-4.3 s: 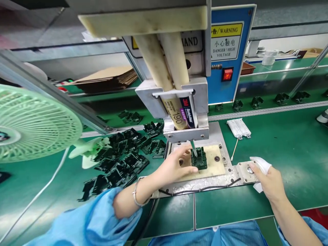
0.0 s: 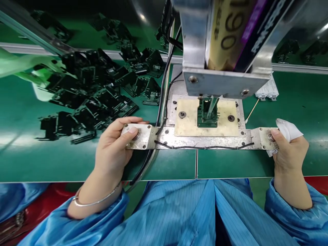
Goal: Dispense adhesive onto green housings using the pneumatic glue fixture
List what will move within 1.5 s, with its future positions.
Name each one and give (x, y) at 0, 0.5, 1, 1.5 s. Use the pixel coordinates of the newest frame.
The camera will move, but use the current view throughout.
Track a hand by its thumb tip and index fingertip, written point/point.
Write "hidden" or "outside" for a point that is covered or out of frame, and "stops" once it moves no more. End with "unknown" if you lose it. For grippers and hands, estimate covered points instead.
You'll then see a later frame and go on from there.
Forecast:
white wiping cloth: (288, 131) (288, 131) (284, 132) (276, 214)
green plastic housing: (208, 113) (208, 113) (205, 117) (189, 224)
left hand: (140, 125)/(140, 119) (157, 125)/(147, 104) (211, 124)/(205, 108) (204, 189)/(196, 213)
right hand: (270, 129)/(274, 131) (269, 129)/(275, 124) (266, 129)/(271, 125) outside/(257, 210)

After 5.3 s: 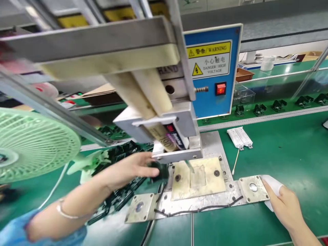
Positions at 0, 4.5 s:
green plastic housing: (160, 171) (196, 172)
left hand: (166, 158)/(164, 157) (151, 192)/(147, 191)
right hand: (261, 183)/(267, 200) (255, 181)/(259, 189)

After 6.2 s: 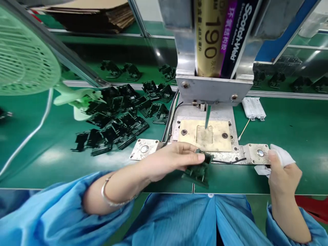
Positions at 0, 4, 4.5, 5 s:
white wiping cloth: (281, 156) hidden (276, 124) (237, 175)
green plastic housing: hidden hidden (257, 126) (208, 178)
right hand: (269, 154)/(272, 152) (222, 75)/(226, 72) (265, 124)/(259, 130) (221, 177)/(223, 160)

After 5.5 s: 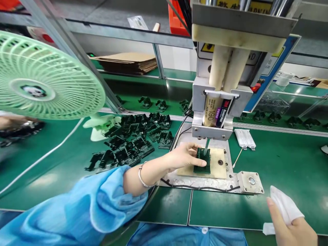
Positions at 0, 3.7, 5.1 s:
white wiping cloth: (284, 206) (268, 184) (271, 182)
left hand: (209, 166)/(203, 153) (163, 170)/(166, 165) (189, 171)/(185, 146)
right hand: (268, 198)/(273, 214) (254, 177)/(260, 194) (258, 178)/(261, 175)

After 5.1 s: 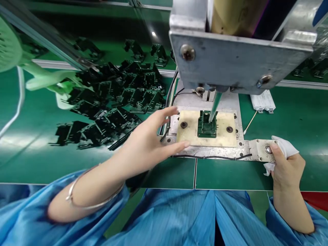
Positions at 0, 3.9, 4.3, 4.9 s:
white wiping cloth: (284, 148) hidden (276, 149) (277, 148)
green plastic housing: hidden hidden (177, 135) (205, 129)

